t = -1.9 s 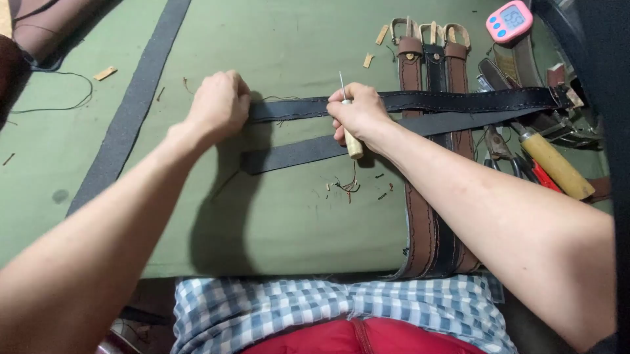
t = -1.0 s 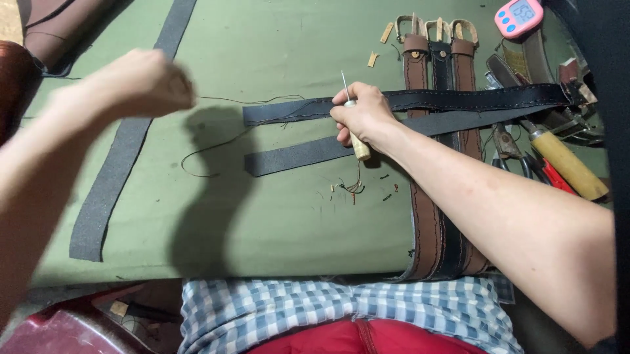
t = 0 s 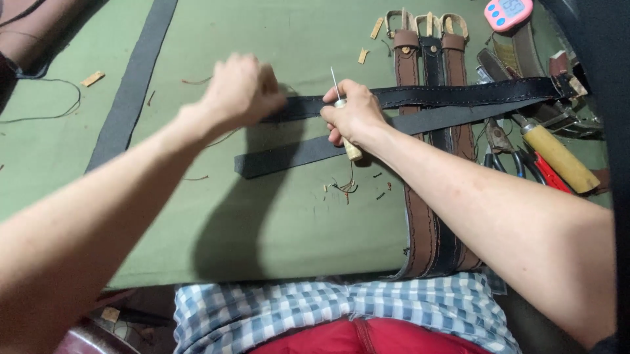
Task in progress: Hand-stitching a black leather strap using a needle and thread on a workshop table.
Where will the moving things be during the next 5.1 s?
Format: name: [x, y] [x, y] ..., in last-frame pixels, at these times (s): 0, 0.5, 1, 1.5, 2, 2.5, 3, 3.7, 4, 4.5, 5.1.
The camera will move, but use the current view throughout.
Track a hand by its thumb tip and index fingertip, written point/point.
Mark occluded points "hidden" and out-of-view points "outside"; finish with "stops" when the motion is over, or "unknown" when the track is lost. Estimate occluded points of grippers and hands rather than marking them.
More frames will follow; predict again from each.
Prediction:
wooden-handled stitching awl: [345, 122] [346, 119] [347, 120] [347, 121] [348, 120] [346, 119] [321, 124] [348, 133] [330, 137] stops
dark stitching thread: [281, 103] [287, 99] [284, 111] [294, 116] [292, 120] [294, 124] [295, 142] stops
left hand: [280, 93]/[275, 94] [276, 101]/[269, 101] [258, 136]/[257, 123] [216, 211]/[218, 222] [297, 103]/[295, 98] [299, 102]/[296, 100] [300, 102]/[298, 100] [310, 104]/[298, 104] [308, 106]/[296, 103] [294, 102]/[297, 103] [303, 105]/[299, 106]
right hand: [326, 113]/[327, 102] [330, 114]/[327, 102] [330, 114]/[327, 102] [329, 113]/[328, 101] [330, 112]/[329, 101] [328, 108]/[328, 106] [305, 121]/[305, 131] [323, 125]/[329, 127] [316, 106]/[316, 81] [319, 114]/[311, 90] [319, 111]/[313, 94]

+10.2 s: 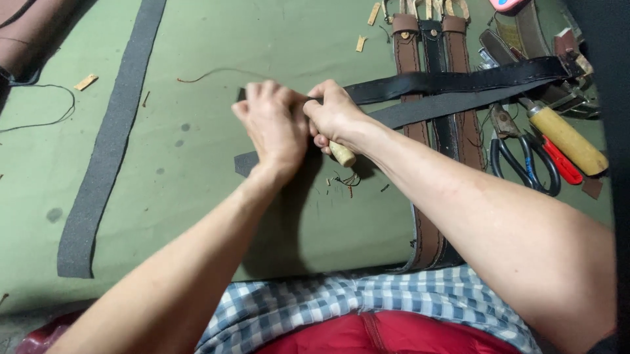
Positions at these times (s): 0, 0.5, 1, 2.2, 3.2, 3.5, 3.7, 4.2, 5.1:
wooden-handled stitching awl: [332, 143] [328, 135] [329, 130] [324, 125] [326, 122] stops
dark stitching thread: [222, 70] [222, 70] [222, 70] [287, 76] [299, 111] [297, 110] [297, 111] [302, 94] [302, 107]
left hand: [299, 106]/[302, 105] [301, 104]/[299, 99] [299, 99]/[297, 89] [302, 99]/[300, 98] [300, 73]/[292, 74] [280, 70]/[276, 71] [275, 73]/[270, 74] [308, 51]/[299, 50] [279, 64]/[260, 80]
right hand: [311, 107]/[310, 97] [312, 102]/[320, 82] [315, 106]/[324, 83] [310, 112]/[317, 87] [312, 111]/[316, 82] [311, 109]/[315, 81] [311, 110]/[314, 82] [311, 111]/[316, 82] [311, 110]/[321, 83]

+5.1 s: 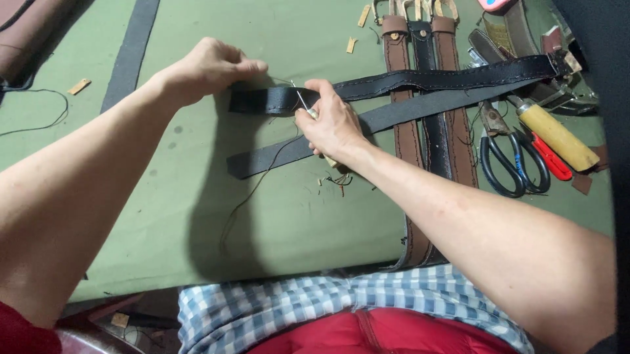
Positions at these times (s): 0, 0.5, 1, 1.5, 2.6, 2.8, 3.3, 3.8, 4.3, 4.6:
wooden-handled stitching awl: [316, 121] [315, 123] [314, 124] [316, 125] [314, 120] [318, 120] [323, 111] stops
dark stitching thread: [291, 108] [290, 110] [288, 122] [284, 124] stops
left hand: [267, 66]/[249, 82] [281, 49]/[262, 56] [290, 95]/[286, 94] [290, 95]/[288, 90] [285, 84]/[286, 94] [284, 81]/[284, 88] [286, 76]/[284, 94] [286, 74]/[291, 89] [283, 76]/[289, 89] [283, 79]/[288, 91]
right hand: [300, 111]/[309, 84] [299, 114]/[307, 86] [297, 115]/[302, 94] [301, 120]/[296, 92] [312, 113]/[296, 73] [312, 112]/[297, 74] [306, 104]/[297, 67] [309, 100]/[299, 62] [301, 98]/[303, 64] [304, 97]/[323, 54]

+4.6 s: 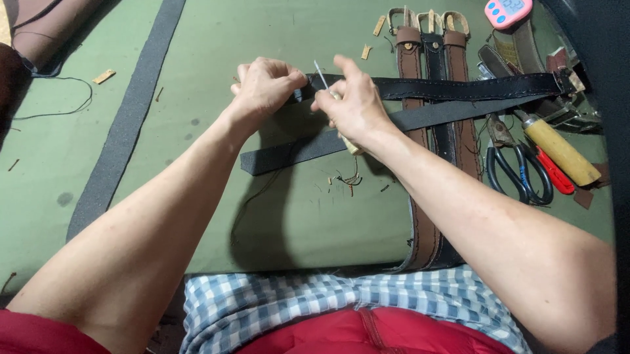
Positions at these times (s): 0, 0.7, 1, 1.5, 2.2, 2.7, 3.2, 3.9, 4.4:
wooden-handled stitching awl: [336, 111] [336, 118] [356, 120] [361, 103] stops
left hand: [301, 78]/[305, 89] [298, 77]/[301, 90] [298, 81]/[301, 87] [302, 75]/[296, 90] [298, 93]/[293, 84] [298, 87]/[288, 94] [297, 91]/[294, 96] [281, 86]/[290, 86] [293, 91]/[292, 90]
right hand: [321, 96]/[341, 56] [316, 95]/[341, 71] [334, 97]/[332, 94] [335, 90]/[337, 92] [332, 100]/[334, 97] stops

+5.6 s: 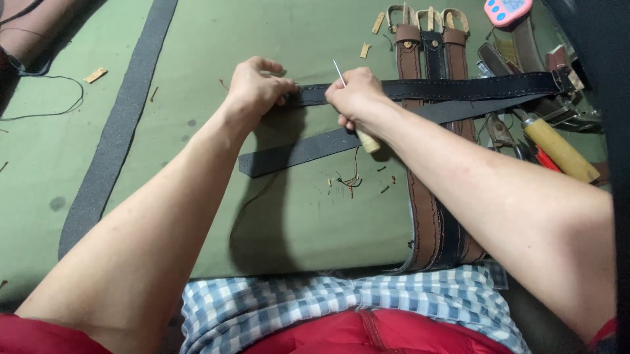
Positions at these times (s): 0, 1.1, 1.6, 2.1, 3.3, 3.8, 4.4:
wooden-handled stitching awl: [356, 111] [334, 110] [332, 110] [335, 106] stops
dark stitching thread: [301, 116] [297, 119] [301, 120] [305, 115] [303, 94] stops
left hand: [298, 85]/[283, 72] [295, 82]/[282, 73] [294, 82]/[282, 72] [300, 76]/[282, 70] [287, 110]/[268, 64] [299, 86]/[299, 89] [293, 78]/[292, 85]
right hand: [335, 100]/[329, 100] [307, 94]/[310, 97] [300, 100]/[303, 98] [300, 91]/[306, 90] [304, 87]/[302, 87] [301, 86]/[305, 89] [302, 85]/[307, 88]

